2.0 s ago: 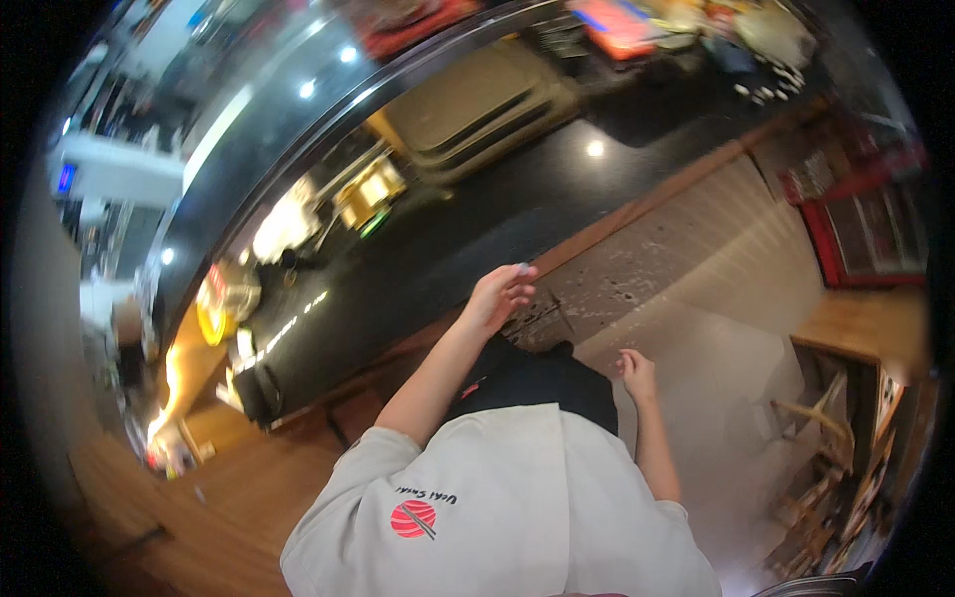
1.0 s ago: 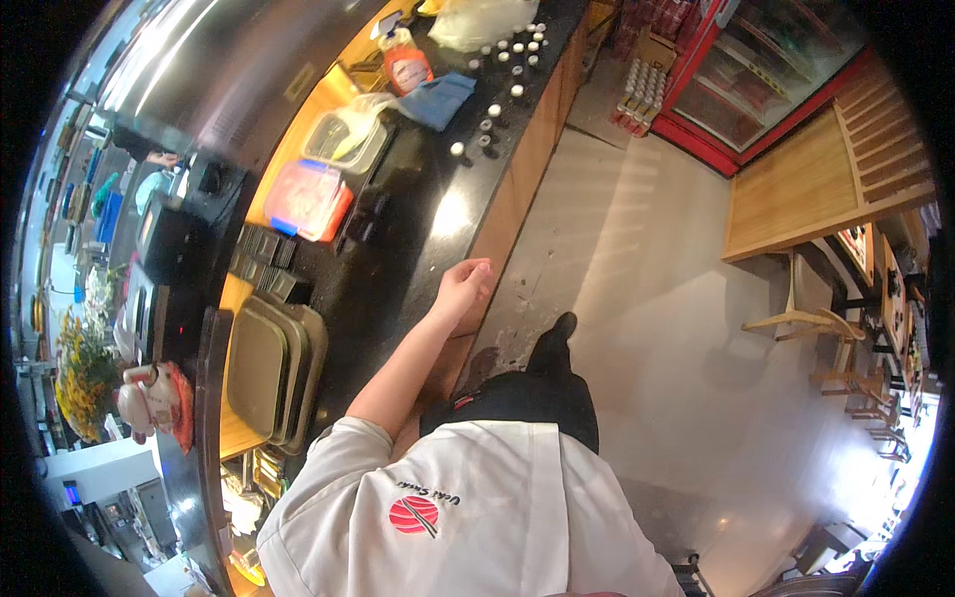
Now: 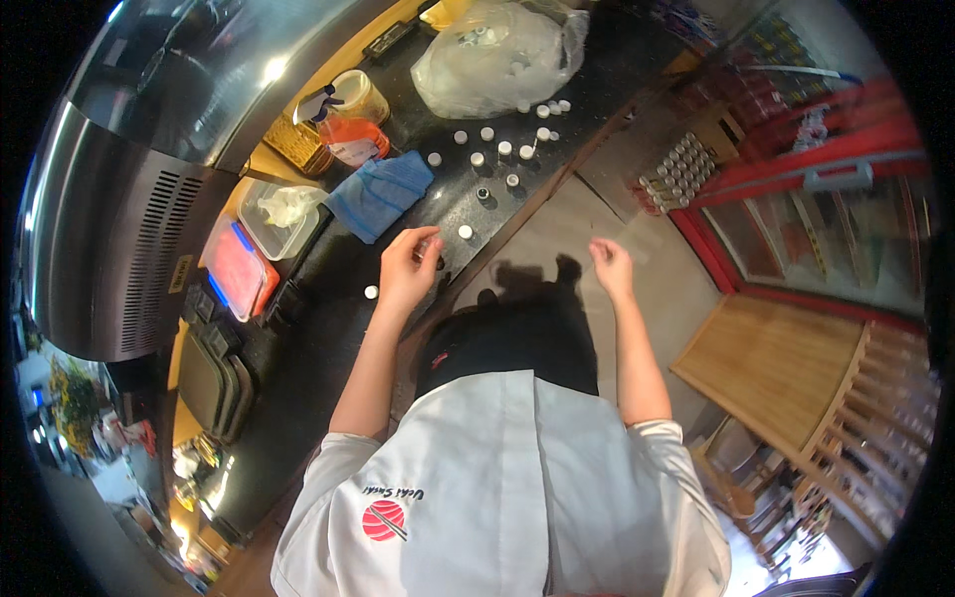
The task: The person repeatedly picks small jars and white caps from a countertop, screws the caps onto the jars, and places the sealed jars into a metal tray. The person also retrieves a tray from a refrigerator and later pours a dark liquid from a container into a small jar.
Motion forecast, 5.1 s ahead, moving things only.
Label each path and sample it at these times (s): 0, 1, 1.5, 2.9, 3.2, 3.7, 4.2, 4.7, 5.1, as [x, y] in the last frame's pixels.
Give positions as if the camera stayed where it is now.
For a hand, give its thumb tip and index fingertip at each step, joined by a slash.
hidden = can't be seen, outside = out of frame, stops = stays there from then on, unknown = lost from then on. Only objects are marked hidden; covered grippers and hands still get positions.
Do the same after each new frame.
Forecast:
left hand: [438, 241]/[436, 231] [415, 309]/[408, 310] [411, 295]/[405, 293] [411, 291]/[412, 293] [406, 289]/[402, 291] [409, 243]/[405, 233] [537, 236]/[534, 235] [523, 203]/[497, 191] [523, 195]/[504, 187]
right hand: [592, 245]/[594, 240] [564, 101]/[567, 94] [494, 188]/[496, 177] [485, 204]/[490, 193] [477, 191]/[485, 184] [584, 115]/[577, 104] [568, 117]/[561, 105] stops

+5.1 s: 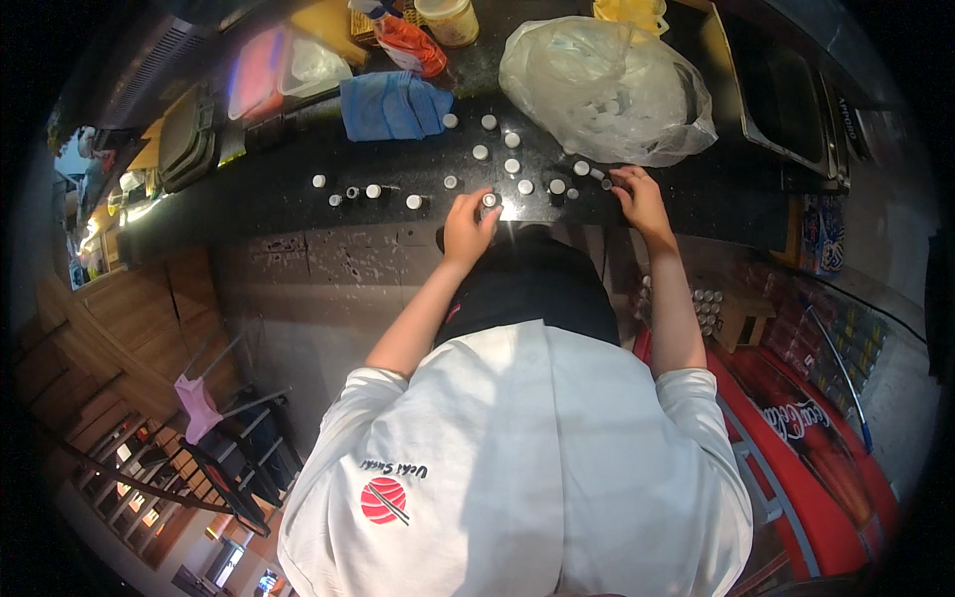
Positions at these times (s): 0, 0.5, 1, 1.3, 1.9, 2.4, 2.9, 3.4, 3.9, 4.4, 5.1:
small dark jar: [489, 201] [497, 212] [538, 218] [518, 226] [409, 249] [282, 275] [243, 313] [223, 304] [223, 307] [227, 314] [220, 309]
white screw cap: [616, 181] [634, 187] [551, 214] [530, 223] [417, 245] [280, 272] [241, 310] [224, 300] [223, 302] [226, 312] [209, 312]
left hand: [498, 211]/[490, 189] [508, 219]/[506, 203] [552, 227]/[558, 198] [551, 228]/[545, 203] [459, 248]/[456, 219] [341, 258]/[324, 209] [288, 300]/[291, 287] [268, 288]/[250, 230] [273, 289]/[239, 230] [280, 302]/[244, 235] [266, 295]/[244, 250]
right hand: [616, 191]/[612, 168] [628, 193]/[632, 173] [566, 225]/[548, 197] [547, 234]/[531, 213] [435, 250]/[413, 233] [294, 282]/[279, 261] [254, 309]/[238, 304] [232, 314]/[226, 288] [237, 316]/[224, 298] [240, 325]/[228, 305] [223, 321]/[208, 308]

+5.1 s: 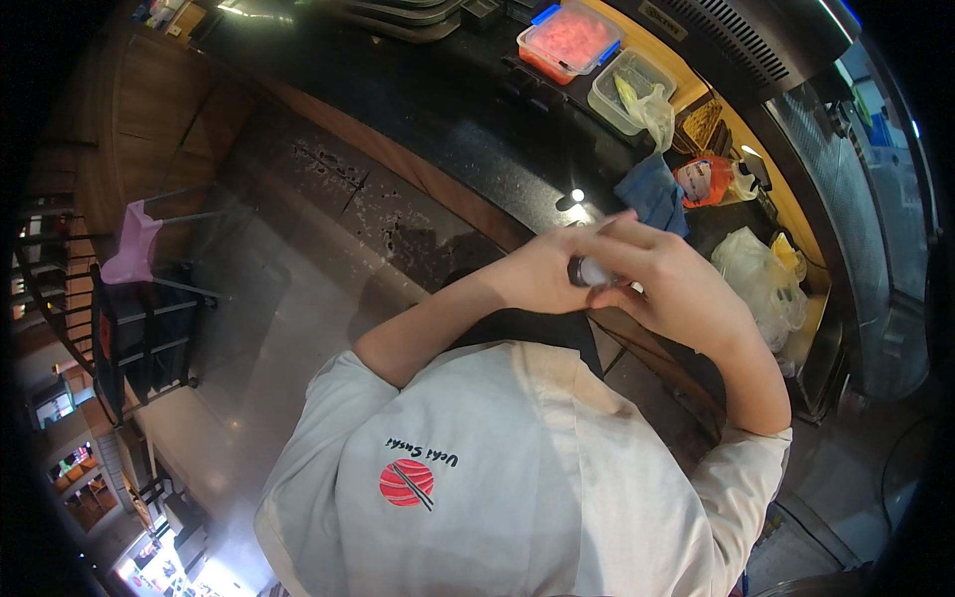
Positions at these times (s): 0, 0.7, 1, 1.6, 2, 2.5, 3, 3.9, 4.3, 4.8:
small dark jar: [577, 272] [572, 262] [571, 259] [576, 262] [568, 280] [590, 288] [606, 294] [621, 246] [528, 198] [524, 174]
white screw cap: [594, 272] hidden hidden [586, 257] [580, 276] [616, 292] [639, 302] [628, 242] [536, 191] [531, 171]
white screw cap: hidden hidden hidden hidden hidden hidden [741, 353] [718, 349] [722, 357] [688, 272]
left hand: [604, 298]/[629, 242] [603, 281]/[629, 196] [599, 277]/[626, 195] [610, 288]/[626, 197] [591, 305]/[634, 246] [544, 302]/[580, 280] [585, 305]/[627, 279] [598, 240]/[583, 226] [519, 196]/[509, 190] [521, 180]/[515, 167]
right hand: [598, 298]/[584, 261] [618, 275]/[592, 263] [615, 275]/[586, 260] [601, 283]/[598, 259] [578, 301]/[587, 274] [547, 305]/[549, 284] [594, 305]/[600, 288] [707, 350]/[712, 347] [717, 353]/[715, 355] [681, 273]/[678, 268]

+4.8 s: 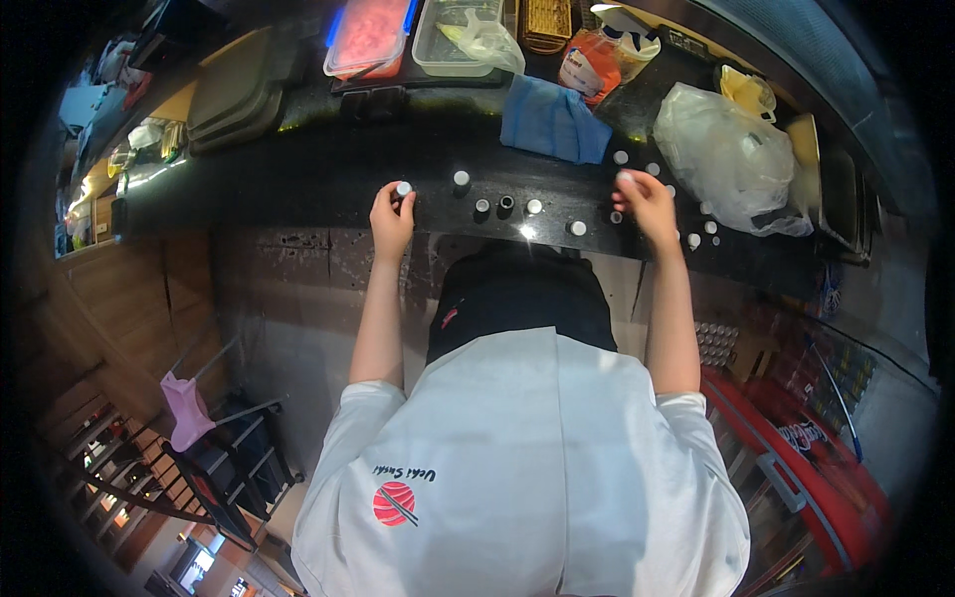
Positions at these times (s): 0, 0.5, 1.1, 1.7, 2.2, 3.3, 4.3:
small dark jar: [482, 209] [482, 209] [483, 207] [472, 236] [479, 253] [461, 278] [474, 276]
white screw cap: [624, 179] [562, 170] [560, 174] [463, 240] [453, 271] [444, 292] [477, 279]
left hand: [411, 193]/[399, 184] [408, 213]/[390, 194] [495, 214]/[484, 194] [497, 236]/[495, 214] [510, 249]/[504, 228] [490, 291]/[491, 273] [487, 285]/[490, 273]
right hand: [621, 179]/[618, 174] [560, 174]/[562, 164] [561, 181]/[564, 164] [497, 237]/[478, 215] [498, 262]/[474, 243] [473, 295]/[476, 277] [479, 281]/[490, 271]

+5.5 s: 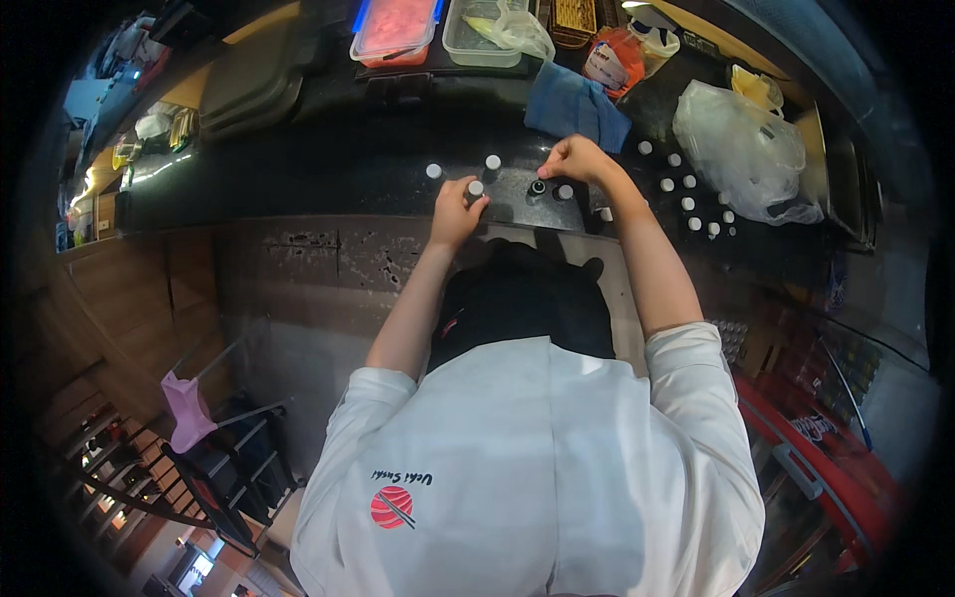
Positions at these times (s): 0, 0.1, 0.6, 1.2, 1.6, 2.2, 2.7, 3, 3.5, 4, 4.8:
small dark jar: [537, 190] [537, 190] [537, 190] [537, 190] [533, 189] [526, 186] [526, 199] [572, 183] [785, 197] [779, 233] [760, 248]
white screw cap: hidden hidden hidden hidden hidden hidden hidden [744, 181] [794, 208] [777, 232] [766, 241]
small translucent jar plug: [542, 175] [541, 176] [530, 187] [518, 185] [506, 189] [491, 189] [487, 203] [513, 190] [731, 190] hidden hidden
left hand: [485, 197]/[474, 178] [487, 199]/[476, 178] [469, 243]/[459, 240] [511, 214]/[501, 188] [516, 208]/[498, 188] [506, 198]/[485, 181] [499, 208]/[481, 196] [525, 195]/[511, 177] [733, 206]/[739, 195] [761, 245]/[758, 230] [748, 256]/[746, 234]
right hand: [539, 167]/[552, 165] [540, 179]/[552, 175] [527, 192]/[542, 182] [643, 197]/[644, 207] [759, 173]/[752, 170] [723, 166]/[719, 164] [714, 176]/[715, 171] [737, 181]/[736, 175] [788, 220]/[798, 206] [774, 249]/[784, 233] [769, 256]/[759, 245]

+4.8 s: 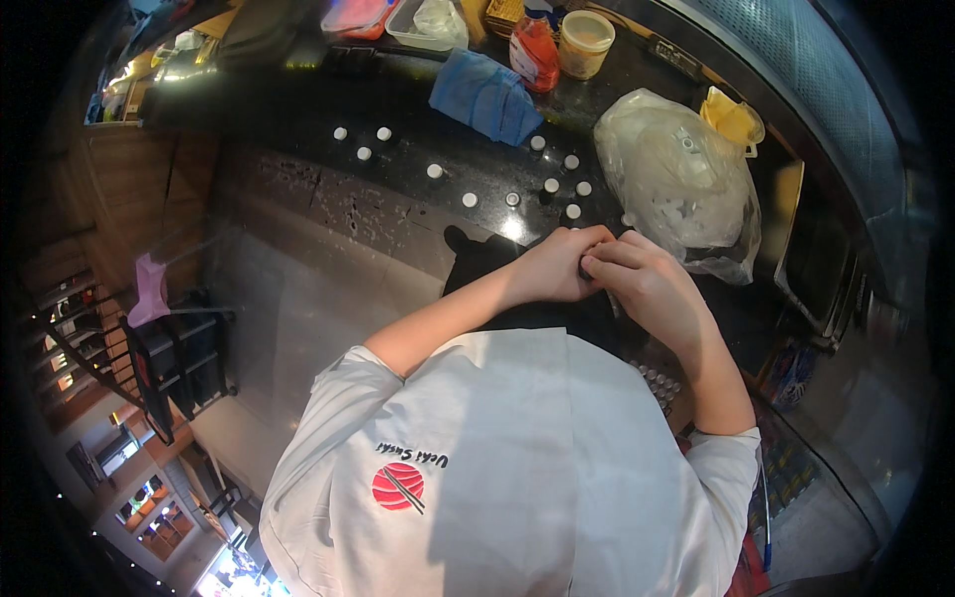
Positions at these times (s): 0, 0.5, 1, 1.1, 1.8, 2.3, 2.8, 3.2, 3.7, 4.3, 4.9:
small dark jar: [585, 266] [584, 267] [575, 273] [569, 267] [573, 265] [575, 259] [588, 242] [580, 204] [627, 195] [672, 237] [669, 250]
white screw cap: [607, 262] [597, 267] [587, 273] [582, 267] [584, 264] [586, 258] [601, 235] [589, 194] [650, 189] [680, 233] hidden
left hand: [604, 282]/[607, 256] [603, 288]/[613, 254] [590, 293]/[608, 258] [583, 287]/[603, 251] [594, 281]/[606, 249] [599, 277]/[607, 239] [596, 230]/[614, 245] [586, 179]/[598, 215] [641, 217]/[653, 177] [677, 284]/[692, 256] [681, 294]/[708, 269]
right hand: [609, 284]/[591, 264] [592, 284]/[606, 260] [593, 288]/[598, 268] [583, 285]/[594, 266] [596, 281]/[586, 256] [589, 275]/[593, 252] [612, 257]/[611, 219] [630, 234]/[635, 191] [659, 212]/[655, 170] [704, 250]/[683, 234] [703, 273]/[677, 243]

